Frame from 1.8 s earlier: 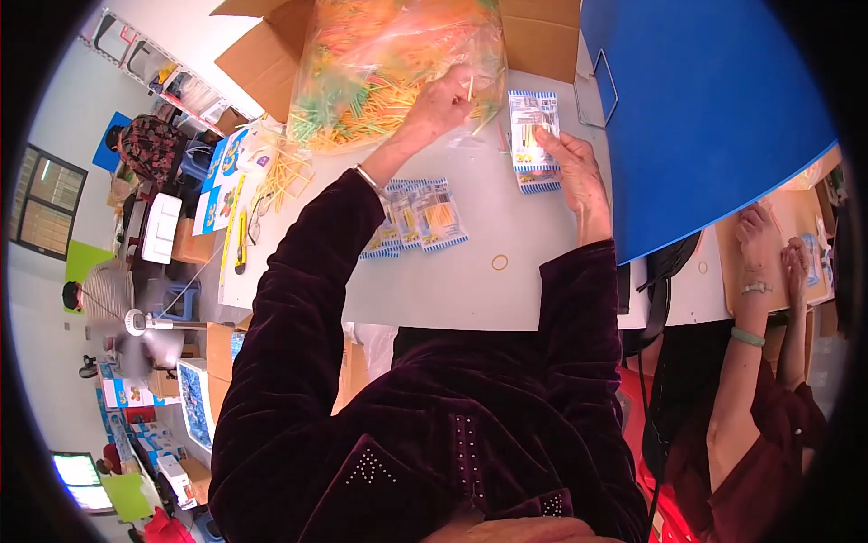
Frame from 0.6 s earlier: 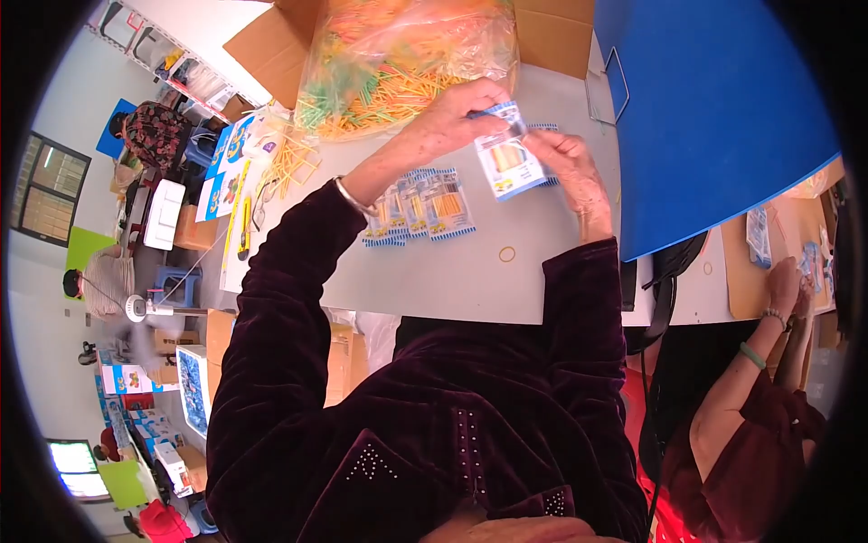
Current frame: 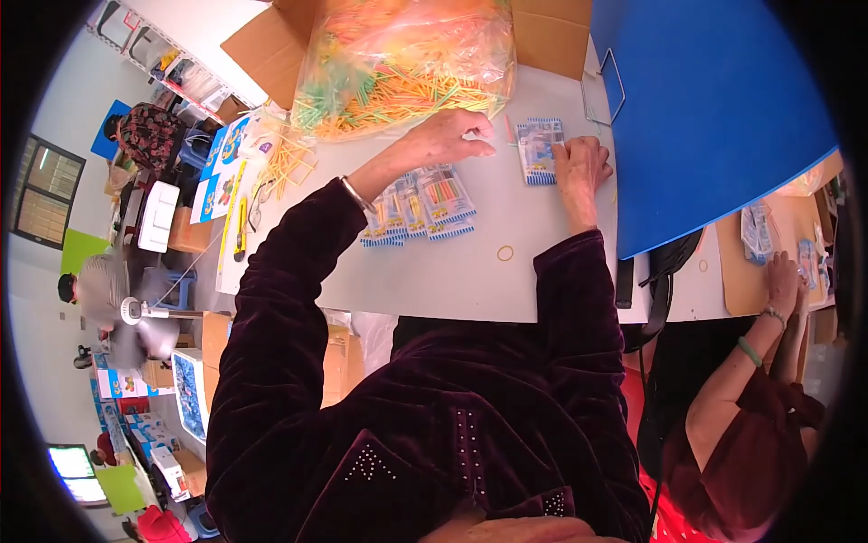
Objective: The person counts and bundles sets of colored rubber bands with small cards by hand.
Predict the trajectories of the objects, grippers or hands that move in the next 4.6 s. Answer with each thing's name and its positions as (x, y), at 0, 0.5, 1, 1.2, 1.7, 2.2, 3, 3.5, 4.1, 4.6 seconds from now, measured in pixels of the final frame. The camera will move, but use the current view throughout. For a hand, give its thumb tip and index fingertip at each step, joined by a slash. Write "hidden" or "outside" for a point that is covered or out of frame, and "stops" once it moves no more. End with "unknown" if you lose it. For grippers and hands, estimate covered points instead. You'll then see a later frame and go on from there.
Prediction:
blue-and-white striped plastic packet: (540, 149) (501, 143) (483, 153) (486, 149) (496, 139) (501, 140) (542, 103) (564, 112) (539, 100) (493, 128)
small bunch of colored sticks: hidden hidden hidden hidden hidden hidden (471, 93) (519, 119) (393, 62) (418, 59)
left hand: (489, 151)/(486, 137) (505, 115)/(501, 104) (486, 136)/(478, 139) (467, 113)/(465, 115) (402, 106)/(404, 96) (403, 98)/(401, 86) (467, 73)/(474, 77) (531, 118)/(529, 111) (405, 62)/(405, 61) (425, 43)/(435, 49)
right hand: (555, 149)/(566, 150) (523, 135)/(525, 134) (500, 154)/(507, 163) (504, 151)/(513, 160) (515, 145)/(521, 153) (517, 144)/(527, 157) (540, 115)/(527, 112) (554, 119)/(539, 109) (545, 112)/(539, 106) (509, 132)/(500, 131)

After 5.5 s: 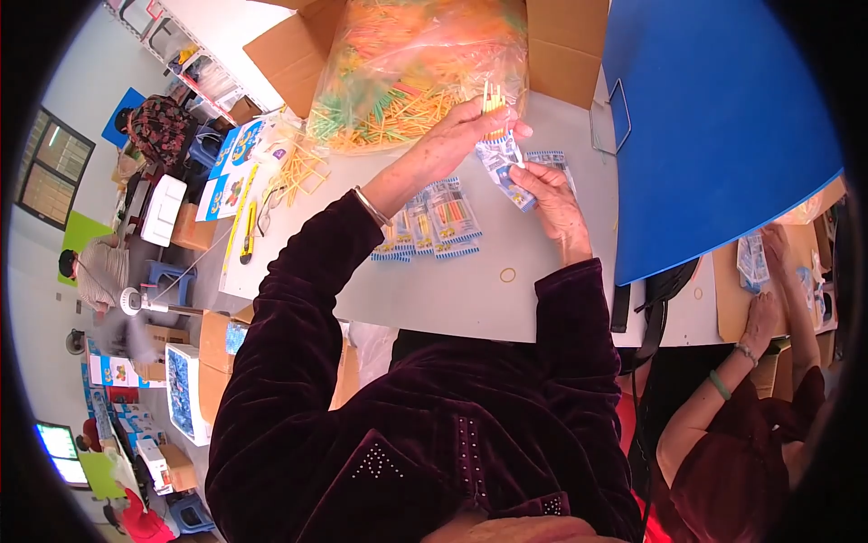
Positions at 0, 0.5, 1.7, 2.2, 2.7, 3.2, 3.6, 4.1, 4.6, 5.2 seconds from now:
blue-and-white striped plastic packet: (507, 170) (504, 165) (505, 167) (503, 171) (500, 181) (470, 181) (456, 220) stops
blue-and-white striped plastic packet: (551, 170) (551, 170) (551, 170) (551, 170) (551, 170) (551, 170) (543, 182) (571, 157) (565, 161) (562, 161)
small bunch of colored sticks: (494, 111) (503, 158) (504, 174) (505, 178) (500, 189) (469, 189) hidden hidden hidden hidden
left hand: (508, 112)/(521, 125) (501, 125)/(509, 114) (502, 147)/(505, 129) (506, 160)/(512, 138) (512, 164)/(518, 144) (470, 156)/(480, 146) (489, 198)/(484, 187) (504, 156)/(496, 156) (509, 147)/(506, 129) (509, 143)/(512, 133)
right hand: (513, 173)/(505, 169) (521, 161)/(507, 160) (514, 166)/(503, 165) (516, 167)/(502, 167) (502, 179)/(494, 180) (530, 158)/(528, 156) (553, 177)/(571, 174) (578, 162)/(587, 162) (571, 157)/(586, 150) (564, 158)/(562, 158)

